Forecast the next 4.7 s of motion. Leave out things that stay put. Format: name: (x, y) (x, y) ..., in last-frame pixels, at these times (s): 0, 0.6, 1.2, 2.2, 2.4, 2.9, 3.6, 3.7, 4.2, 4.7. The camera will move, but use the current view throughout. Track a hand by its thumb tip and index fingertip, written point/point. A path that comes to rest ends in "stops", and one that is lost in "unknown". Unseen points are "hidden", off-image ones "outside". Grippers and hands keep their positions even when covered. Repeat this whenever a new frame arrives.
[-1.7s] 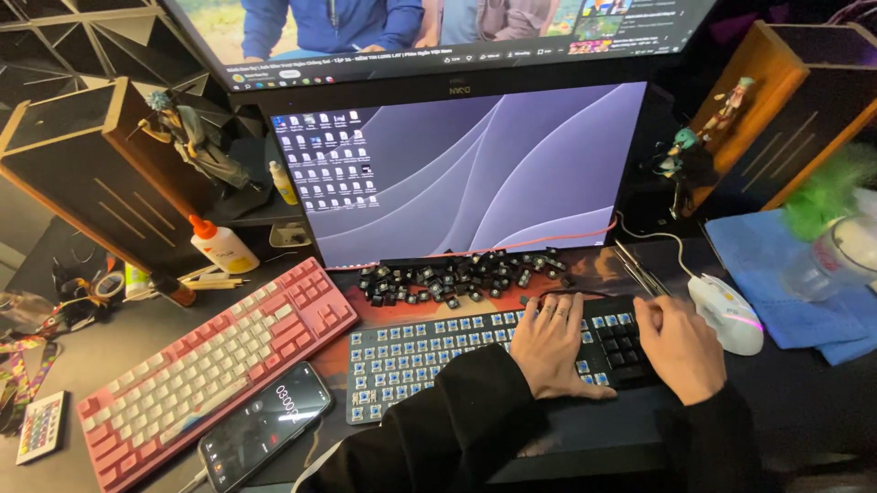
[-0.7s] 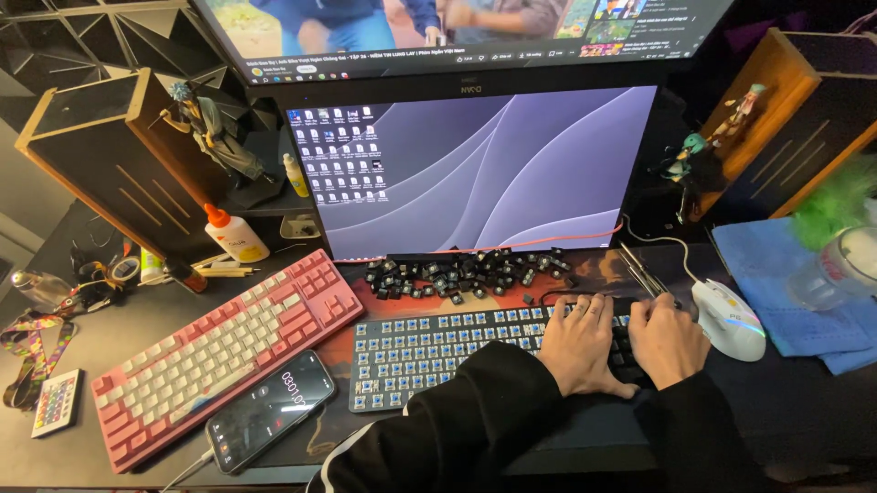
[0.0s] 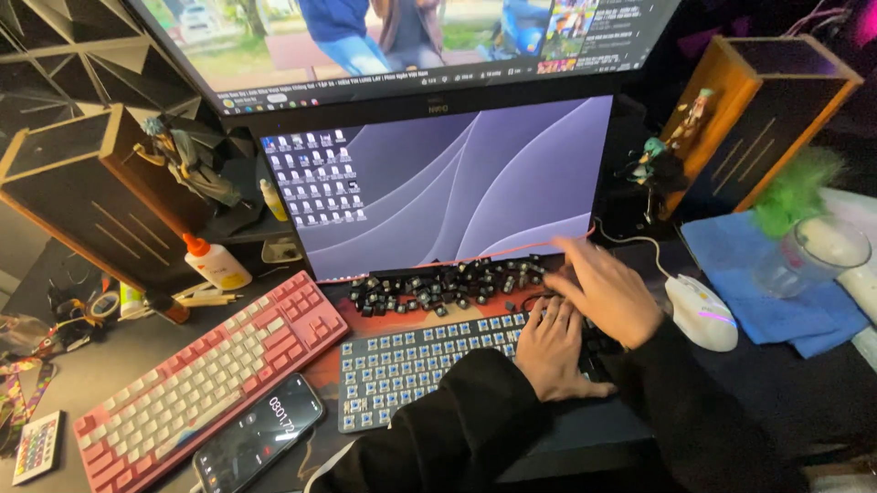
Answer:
black keycap: hidden (600, 377) (600, 379) (545, 265) hidden hidden hidden hidden hidden hidden
left hand: (617, 394)/(577, 302) (594, 398)/(580, 298) stops
right hand: (549, 283)/(553, 246) (605, 385)/(597, 362) (614, 388)/(602, 368) (543, 273)/(535, 254) (594, 342)/(589, 320) (606, 372)/(600, 341) (605, 372)/(607, 355) (605, 369)/(606, 350) (592, 310)/(591, 297) (600, 356)/(596, 324)

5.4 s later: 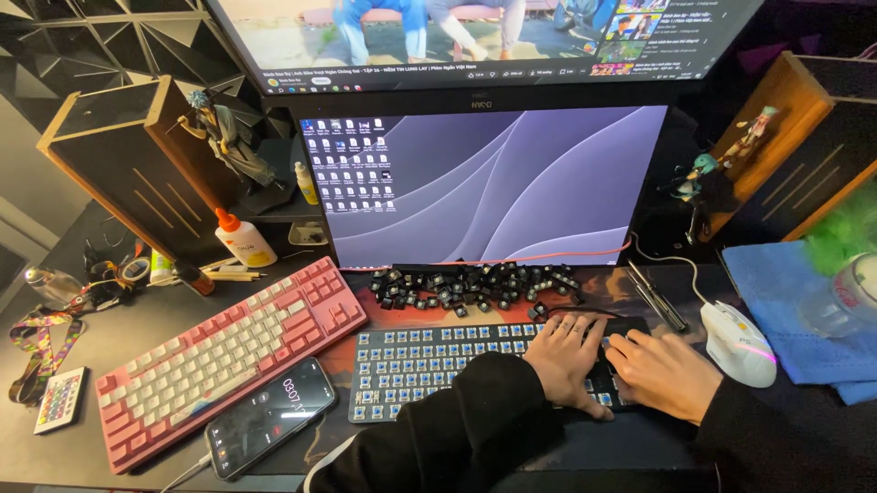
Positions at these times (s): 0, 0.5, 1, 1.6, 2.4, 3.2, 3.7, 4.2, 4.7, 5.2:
right hand: (622, 372)/(622, 361) (623, 376)/(615, 355) (628, 369)/(621, 364) (629, 367)/(619, 360) (626, 371)/(613, 355) (605, 312)/(597, 293) (618, 357)/(625, 342) (618, 357)/(618, 340) (617, 297)/(606, 283) (643, 399)/(624, 345)

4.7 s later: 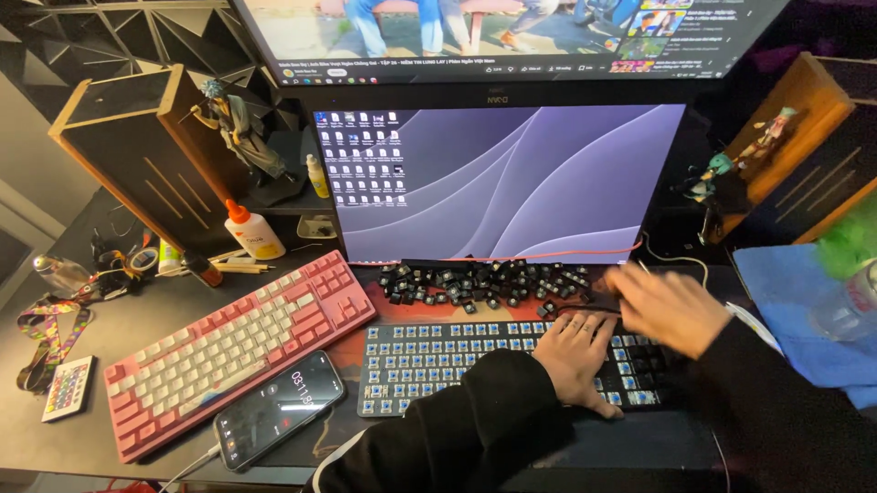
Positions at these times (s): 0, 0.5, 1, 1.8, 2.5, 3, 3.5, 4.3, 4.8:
black keycap: hidden (642, 355) (643, 357) (643, 364) (644, 378) hidden hidden hidden hidden
right hand: (628, 298)/(616, 284) (651, 400)/(633, 347) (649, 395)/(642, 352) (653, 395)/(647, 357) (653, 388)/(658, 379) (630, 329)/(608, 284) (642, 379)/(645, 347) (640, 374)/(651, 358) (645, 376)/(646, 352)

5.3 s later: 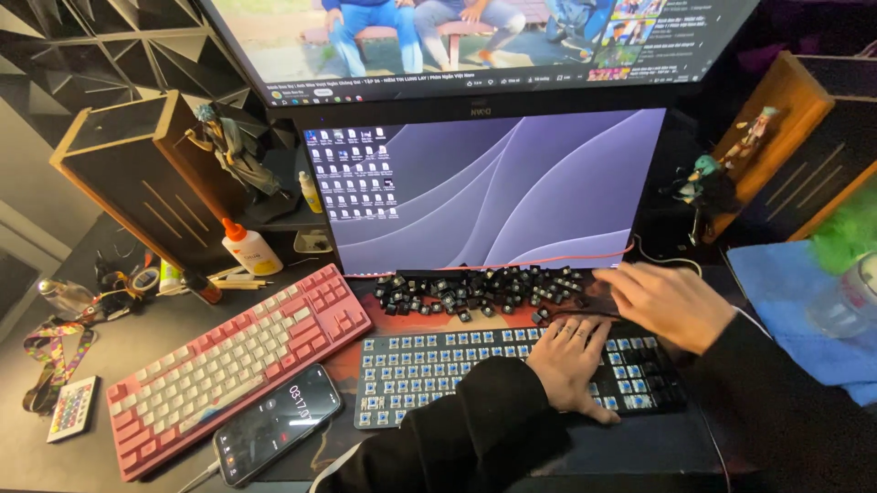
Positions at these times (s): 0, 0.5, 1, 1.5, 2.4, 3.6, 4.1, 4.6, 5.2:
left hand: (617, 425)/(609, 316) (615, 422)/(607, 318) (613, 424)/(606, 319) (612, 423)/(607, 320) (593, 355)/(571, 314) (626, 418)/(600, 327) (645, 411)/(624, 310) (643, 417)/(623, 312) (645, 419)/(618, 313)
right hand: (619, 297)/(599, 274) (633, 368)/(638, 350) (627, 363)/(627, 337) (618, 303)/(610, 280) (575, 286)/(573, 272) (665, 400)/(642, 343) (666, 403)/(667, 386) (664, 410)/(661, 378) (672, 388)/(676, 375)

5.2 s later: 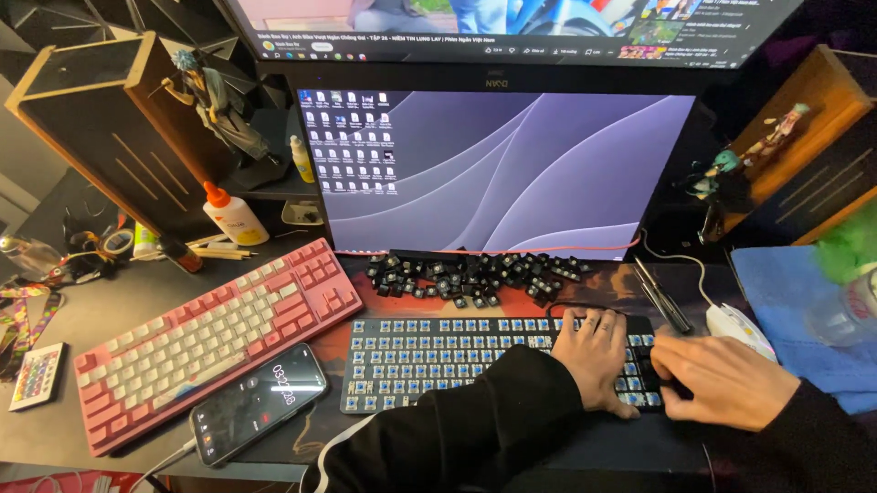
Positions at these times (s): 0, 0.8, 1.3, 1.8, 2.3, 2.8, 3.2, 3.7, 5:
right hand: (668, 393)/(673, 380) (661, 382)/(656, 361) (661, 398)/(659, 383) (656, 397)/(655, 370) (655, 391)/(654, 371) (656, 391)/(654, 358) (616, 291)/(617, 282) (661, 386)/(649, 351) (651, 379)/(658, 363)

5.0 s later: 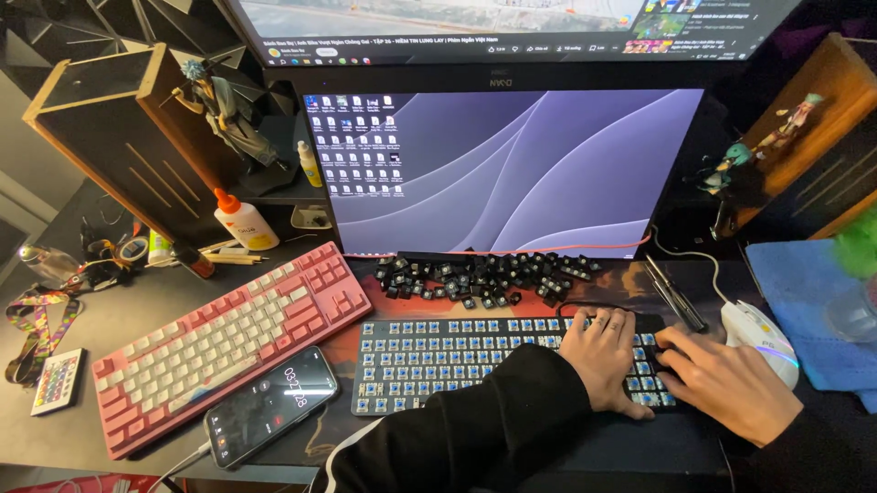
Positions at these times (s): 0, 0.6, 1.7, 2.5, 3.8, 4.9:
black keycap: hidden hidden hidden hidden (659, 326) (670, 343)
left hand: (652, 421)/(627, 309) (652, 422)/(627, 310) (653, 422)/(631, 313) (650, 425)/(624, 319) (652, 423)/(633, 311) (687, 423)/(660, 317)
right hand: (664, 379)/(671, 363) (664, 362)/(673, 346) (661, 365)/(664, 349) (628, 304)/(613, 264) (683, 412)/(664, 348) (670, 372)/(668, 328)

